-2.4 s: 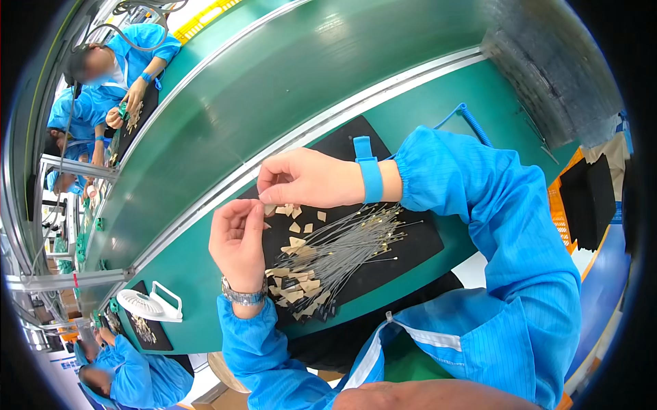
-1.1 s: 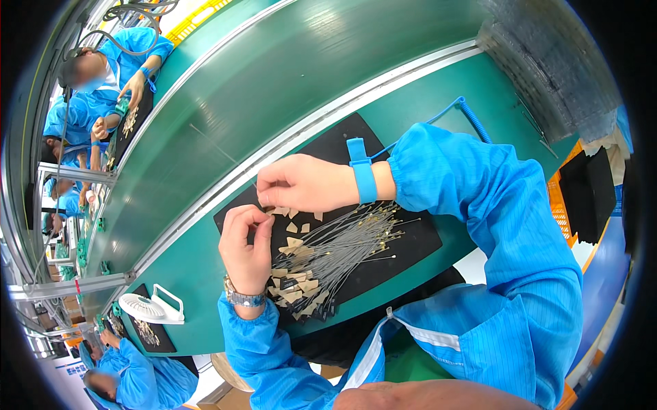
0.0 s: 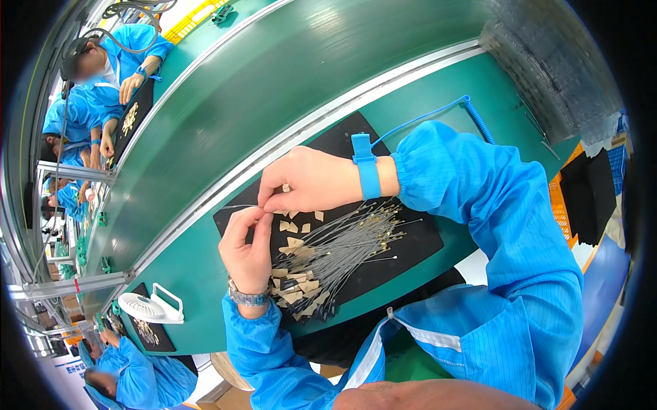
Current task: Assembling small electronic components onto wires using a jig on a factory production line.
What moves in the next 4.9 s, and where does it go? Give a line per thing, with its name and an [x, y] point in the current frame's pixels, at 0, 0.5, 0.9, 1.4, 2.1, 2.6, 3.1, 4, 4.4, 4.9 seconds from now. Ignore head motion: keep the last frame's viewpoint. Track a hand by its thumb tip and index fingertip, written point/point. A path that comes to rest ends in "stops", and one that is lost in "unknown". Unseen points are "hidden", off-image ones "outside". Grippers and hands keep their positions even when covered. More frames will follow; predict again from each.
thin gray antenna wire with black tab: [236, 206] [255, 204] [242, 201] [231, 165] [248, 151] [238, 170] [236, 161] [236, 156] [234, 150] [232, 143]
left hand: [267, 216]/[262, 212] [265, 218]/[260, 213] [267, 217]/[264, 212] [254, 217]/[243, 207] [272, 219]/[255, 209] [296, 230]/[287, 219] [273, 221]/[266, 219] [296, 251]/[300, 240] [301, 238]/[300, 227] [293, 222]/[289, 213]
right hand: [271, 208]/[268, 201] [267, 199]/[267, 191] [273, 208]/[271, 203] [279, 205]/[273, 197] [258, 183]/[256, 184] [252, 209]/[245, 215] [246, 186]/[238, 189] [245, 178]/[241, 183] [243, 173]/[240, 178] [245, 172]/[242, 178]

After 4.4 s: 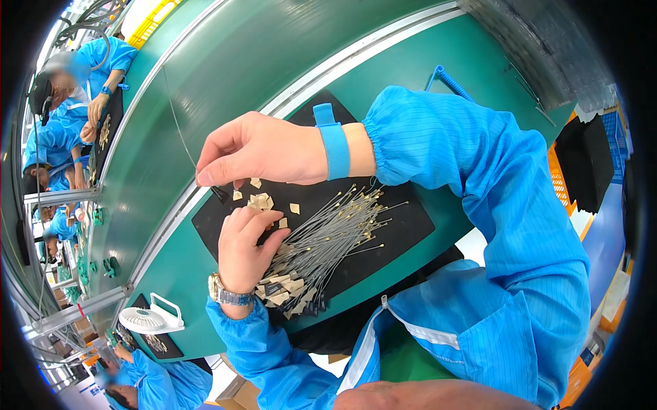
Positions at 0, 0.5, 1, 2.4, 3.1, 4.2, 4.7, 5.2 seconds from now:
thin gray antenna wire with black tab: [190, 156] [188, 148] hidden [195, 151] [213, 148] [220, 145] [227, 138] [238, 146]
green plastic housing: [110, 268] [110, 268] [110, 268] [110, 268] [110, 268] [110, 268] [110, 268] [110, 242]
left hand: [282, 232]/[278, 221] [270, 216]/[265, 208] [293, 212]/[291, 203] [261, 228]/[255, 220] [263, 222]/[256, 218] [249, 208]/[246, 210] [134, 242]/[123, 256] [122, 250]/[111, 258]

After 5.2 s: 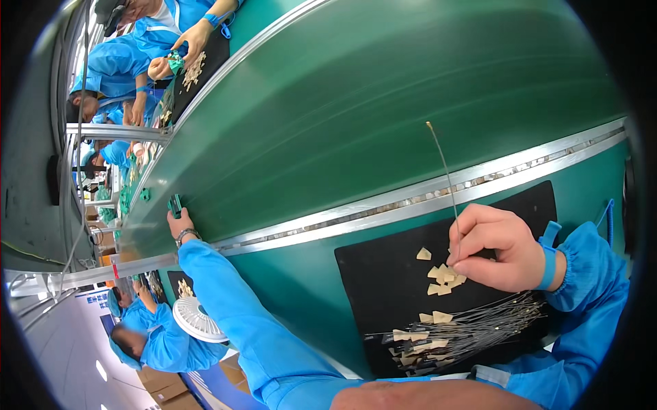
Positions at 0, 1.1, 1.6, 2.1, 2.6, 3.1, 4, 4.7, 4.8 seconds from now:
thin gray antenna wire with black tab: [453, 200] [426, 183] [460, 172] [491, 171] [487, 194] [461, 207] [455, 186] [442, 190] [444, 193]
green plastic housing: [176, 205] [435, 206] [547, 386] [541, 388] hidden hidden hidden [587, 353] [587, 352]
left hand: [184, 205]/[167, 209] [356, 170]/[334, 126] [422, 234]/[408, 200] [423, 238]/[422, 224] [441, 250]/[435, 219] [444, 251]/[442, 219] [438, 246]/[428, 216] [429, 244]/[419, 207] [429, 244]/[420, 207]
right hand: [460, 269]/[457, 264] [439, 230]/[436, 220] [471, 208]/[460, 212] [496, 213]/[484, 216] [488, 260]/[479, 245] [476, 264]/[467, 240] [470, 256]/[461, 236] [461, 249]/[457, 229] [464, 250]/[457, 230]

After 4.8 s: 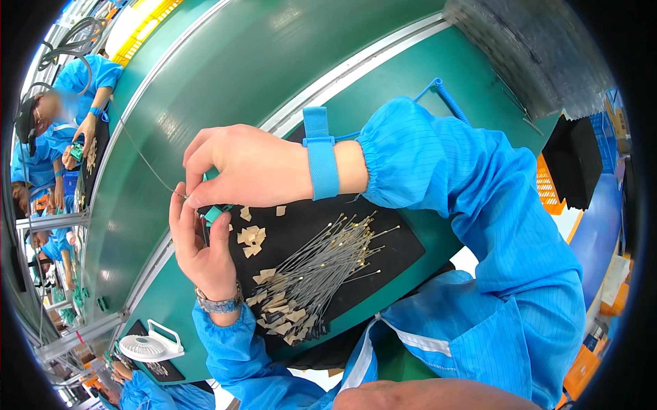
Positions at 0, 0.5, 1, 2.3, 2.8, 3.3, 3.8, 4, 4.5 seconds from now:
green plastic housing: [211, 201] [213, 199] [182, 205] outside outside outside outside outside hidden
thin gray antenna wire with black tab: hidden hidden hidden hidden [275, 237] [216, 229] [211, 233] [204, 210] [189, 210]
left hand: [221, 216]/[191, 192] [221, 217]/[192, 191] [219, 216]/[186, 193] [252, 270]/[255, 261] [215, 266]/[210, 257] [201, 264]/[194, 262] [224, 255]/[202, 240] [230, 256]/[219, 246] [233, 256]/[225, 253]
right hand: [197, 201]/[200, 192] [197, 204]/[198, 195] [216, 197]/[187, 170] [222, 88]/[224, 74] [265, 225]/[263, 210] [245, 256]/[270, 246] [223, 243]/[230, 244] [225, 246]/[233, 250] [229, 246]/[234, 250]

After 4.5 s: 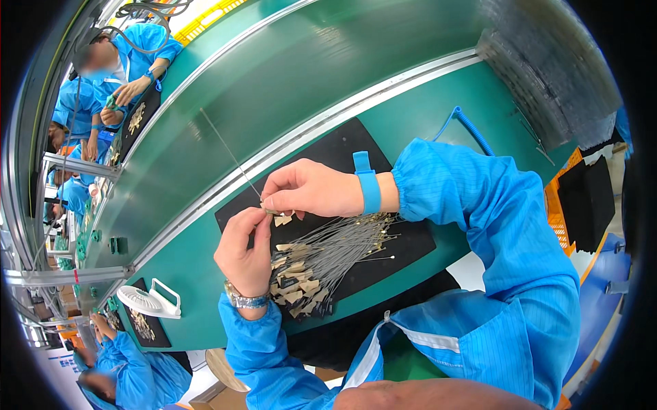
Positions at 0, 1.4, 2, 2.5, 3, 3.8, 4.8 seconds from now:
thin gray antenna wire with black tab: [239, 167] [244, 181] [240, 210] [250, 199] [258, 204] [248, 174] [265, 168]
right hand: [267, 204]/[269, 211] [272, 199]/[273, 193] [279, 212]/[281, 204] [279, 207]/[281, 198] [276, 212]/[276, 201] [263, 197]/[261, 205] [264, 186]/[264, 183]

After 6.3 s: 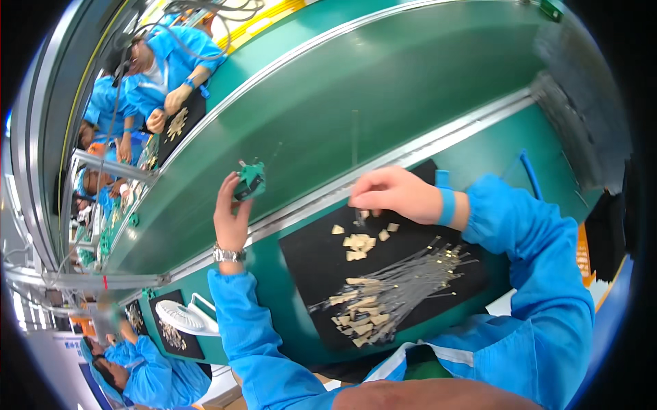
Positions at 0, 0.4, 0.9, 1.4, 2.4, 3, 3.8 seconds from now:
thin gray antenna wire with black tab: [355, 166] [345, 171] [357, 148] [343, 183] hidden [370, 167] [321, 185]
green plastic housing: [249, 180] [340, 197] [307, 214] [342, 228] [377, 262] [329, 346] [397, 254]
left hand: [246, 200]/[236, 178] [300, 214]/[284, 188] [270, 219]/[261, 193] [298, 209]/[299, 202] [332, 245]/[311, 219] [339, 236]/[328, 214] [338, 244]/[334, 223]
right hand: [358, 202]/[354, 204] [352, 201]/[345, 205] [357, 184]/[349, 187] [355, 227]/[347, 231] [355, 202]/[340, 203] [370, 188]/[357, 191] [348, 220]/[344, 212]

